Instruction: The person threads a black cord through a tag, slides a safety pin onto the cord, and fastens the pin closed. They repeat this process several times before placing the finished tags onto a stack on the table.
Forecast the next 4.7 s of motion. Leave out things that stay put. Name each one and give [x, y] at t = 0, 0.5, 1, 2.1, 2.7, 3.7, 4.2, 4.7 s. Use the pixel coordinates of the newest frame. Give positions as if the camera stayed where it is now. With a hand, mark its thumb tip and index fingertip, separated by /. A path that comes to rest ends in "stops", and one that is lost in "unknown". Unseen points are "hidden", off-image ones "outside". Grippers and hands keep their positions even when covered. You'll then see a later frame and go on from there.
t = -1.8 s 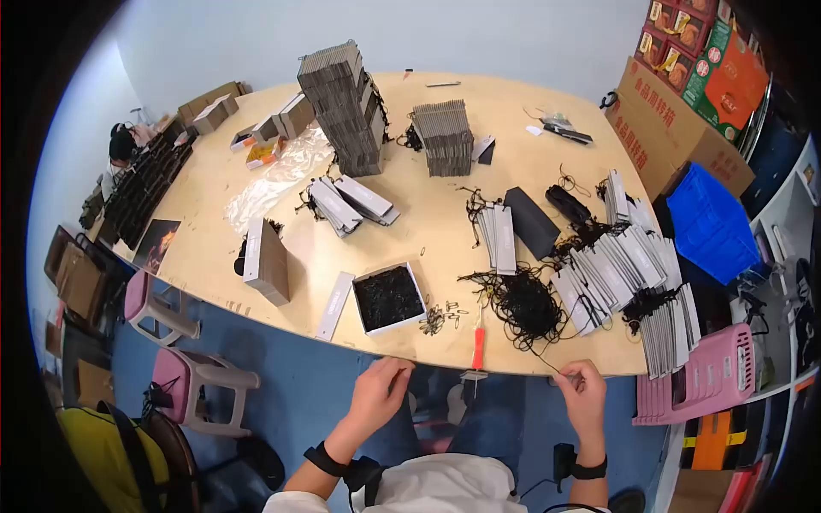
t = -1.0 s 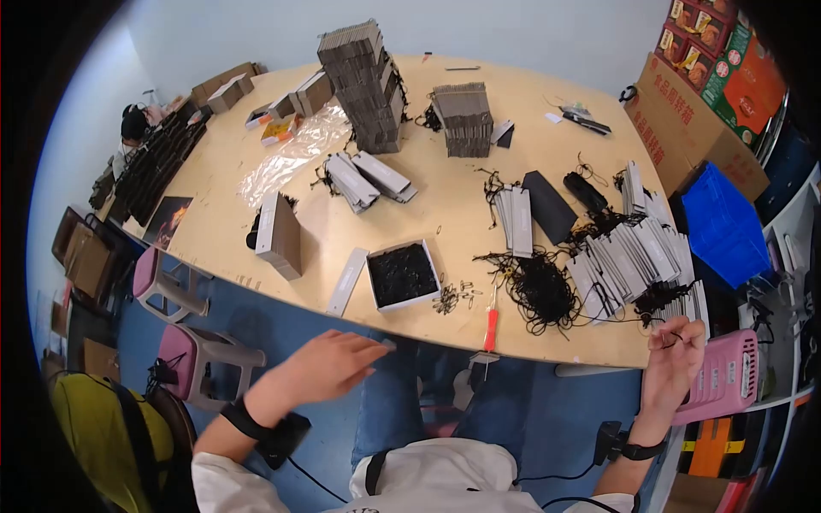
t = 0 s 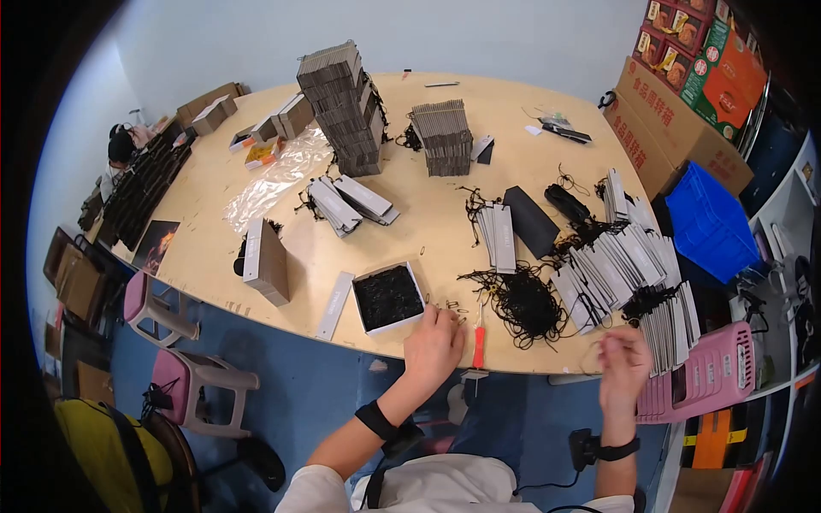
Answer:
black cord: [591, 353] [489, 321] [478, 324] [475, 318] [470, 322] [474, 328] [469, 332] [468, 342]
small black safety pin: hidden hidden [465, 323] [467, 318] [466, 322] [469, 330] [463, 329] [466, 343]
left hand: [462, 328]/[454, 321] [460, 324]/[454, 320] [459, 319]/[456, 318] [462, 323]/[457, 317] [460, 326]/[454, 318] [464, 334]/[465, 325] [457, 329]/[453, 327] [463, 344]/[459, 343]
right hand: [612, 338]/[611, 334] [492, 326]/[489, 321] [486, 327]/[488, 324] [484, 325]/[487, 321] [479, 328]/[482, 323] [482, 328]/[483, 327] [476, 332]/[476, 330] [473, 347]/[474, 342]

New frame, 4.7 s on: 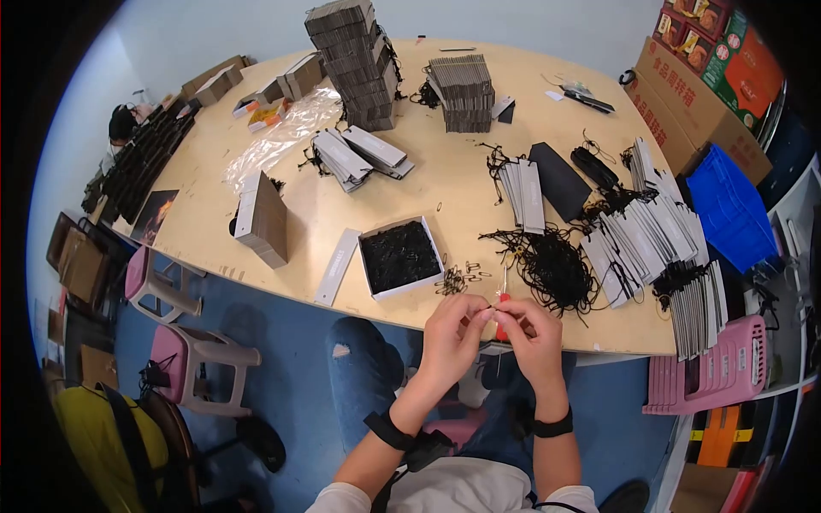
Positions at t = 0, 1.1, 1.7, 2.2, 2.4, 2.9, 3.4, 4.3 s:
black cord: [494, 309] [557, 353] [580, 361] [541, 353] [505, 349] [496, 376] [493, 393] [492, 392]
small black safety pin: [491, 310] [489, 327] [488, 329] [490, 331] [489, 336] [473, 365] [483, 385] [485, 382]
left hand: [488, 311]/[482, 309] [482, 328]/[478, 324] [482, 331]/[480, 325] [481, 331]/[481, 325] [482, 334]/[481, 328] [466, 367]/[469, 368] [479, 393]/[487, 387] [484, 388]/[491, 385]
right hand: [499, 314]/[500, 309] [629, 384]/[625, 372] [649, 391]/[657, 382] [597, 374]/[597, 365] [519, 361]/[517, 356] [523, 384]/[522, 378] [506, 401]/[508, 396] [502, 400]/[503, 398]

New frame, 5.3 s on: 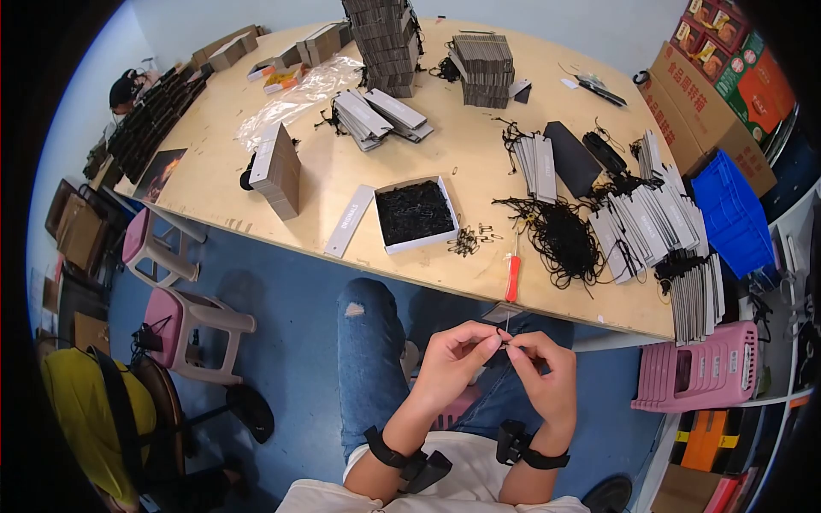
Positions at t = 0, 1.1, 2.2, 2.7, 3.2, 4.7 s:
black cord: [504, 336] [512, 340] [506, 352] [509, 367] stops
small black safety pin: [499, 331] [511, 338] [506, 351] [509, 366] [509, 365] hidden
left hand: [495, 339]/[505, 337] [504, 347]/[508, 336] [500, 355]/[504, 349] [502, 369]/[506, 366] [503, 373]/[504, 369] unknown
right hand: [511, 350]/[512, 346] [522, 345]/[523, 341] [510, 353]/[518, 353] [511, 371]/[520, 362] stops

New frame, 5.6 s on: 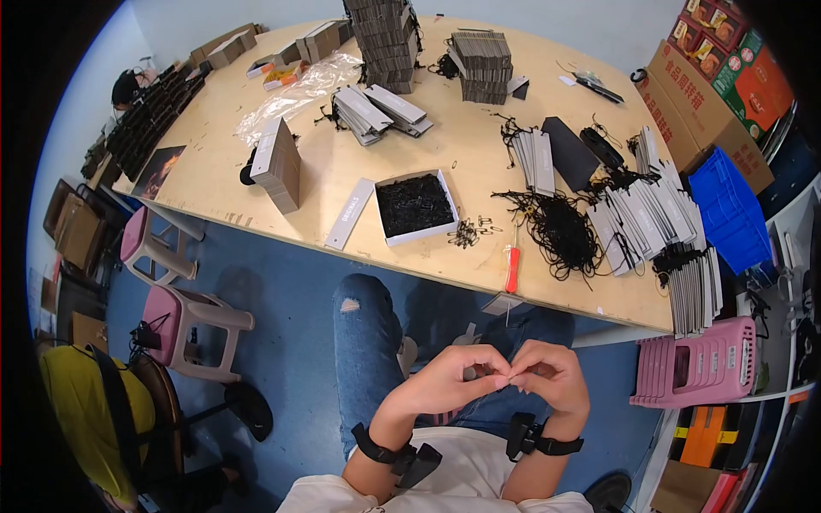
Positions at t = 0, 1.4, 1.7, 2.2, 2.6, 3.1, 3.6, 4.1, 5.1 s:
black cord: [508, 377] [487, 338] [476, 341] [473, 337] [472, 335] [490, 325] [491, 336] [491, 338] [482, 341]
small black safety pin: hidden [506, 332] [509, 329] [499, 328] [506, 323] [504, 322] [499, 330] [495, 337] [493, 341]
left hand: [502, 382]/[505, 379] [492, 340]/[488, 333] [491, 337]/[488, 333] [491, 335]/[490, 334] [490, 333]/[488, 332] [474, 321]/[481, 328] [489, 337]/[490, 329] [485, 340]/[485, 336] [495, 344]/[496, 343]
right hand: [511, 381]/[511, 373] [510, 333]/[511, 330] [512, 330]/[514, 328] [504, 330]/[505, 326] [509, 328]/[510, 323] [507, 326]/[507, 322] [506, 329]/[507, 326] [502, 333]/[505, 331] [503, 338]/[507, 335]

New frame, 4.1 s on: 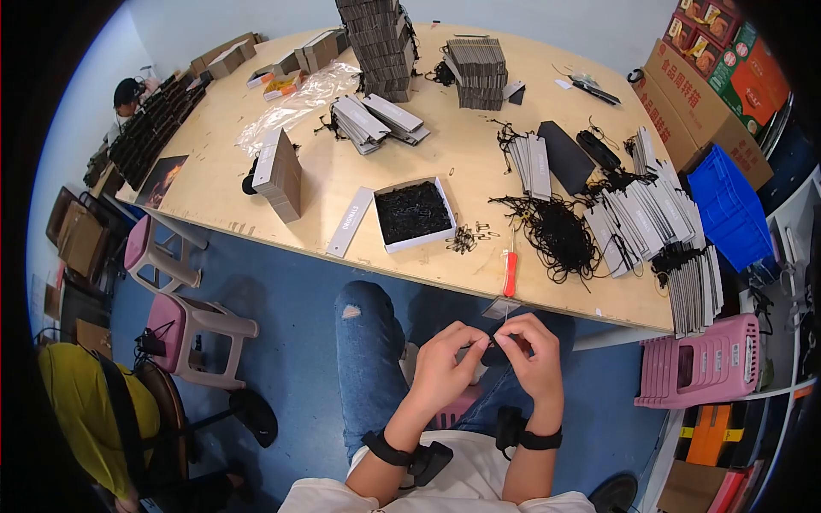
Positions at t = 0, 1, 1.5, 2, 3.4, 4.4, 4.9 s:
black cord: [489, 341] [480, 344] stops
right hand: [499, 336]/[503, 334] [501, 341]/[504, 338] [498, 343]/[499, 339] [499, 347]/[497, 334] [499, 354]/[500, 351] [497, 348]/[491, 337] [494, 348]/[495, 338]

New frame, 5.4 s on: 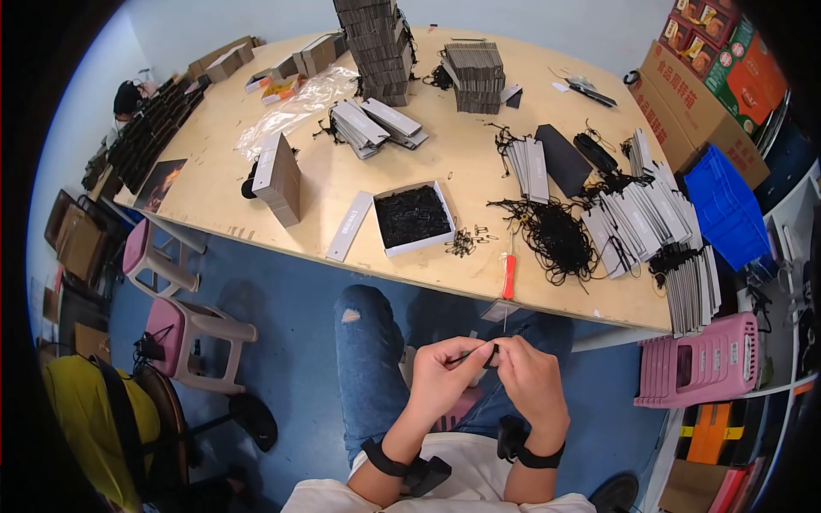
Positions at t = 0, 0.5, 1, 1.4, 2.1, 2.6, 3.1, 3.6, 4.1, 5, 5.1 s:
black cord: [464, 355] [466, 355] [467, 353] [465, 354] [473, 363] [475, 363] [468, 359] [469, 362] [472, 362] [494, 349] [495, 349]

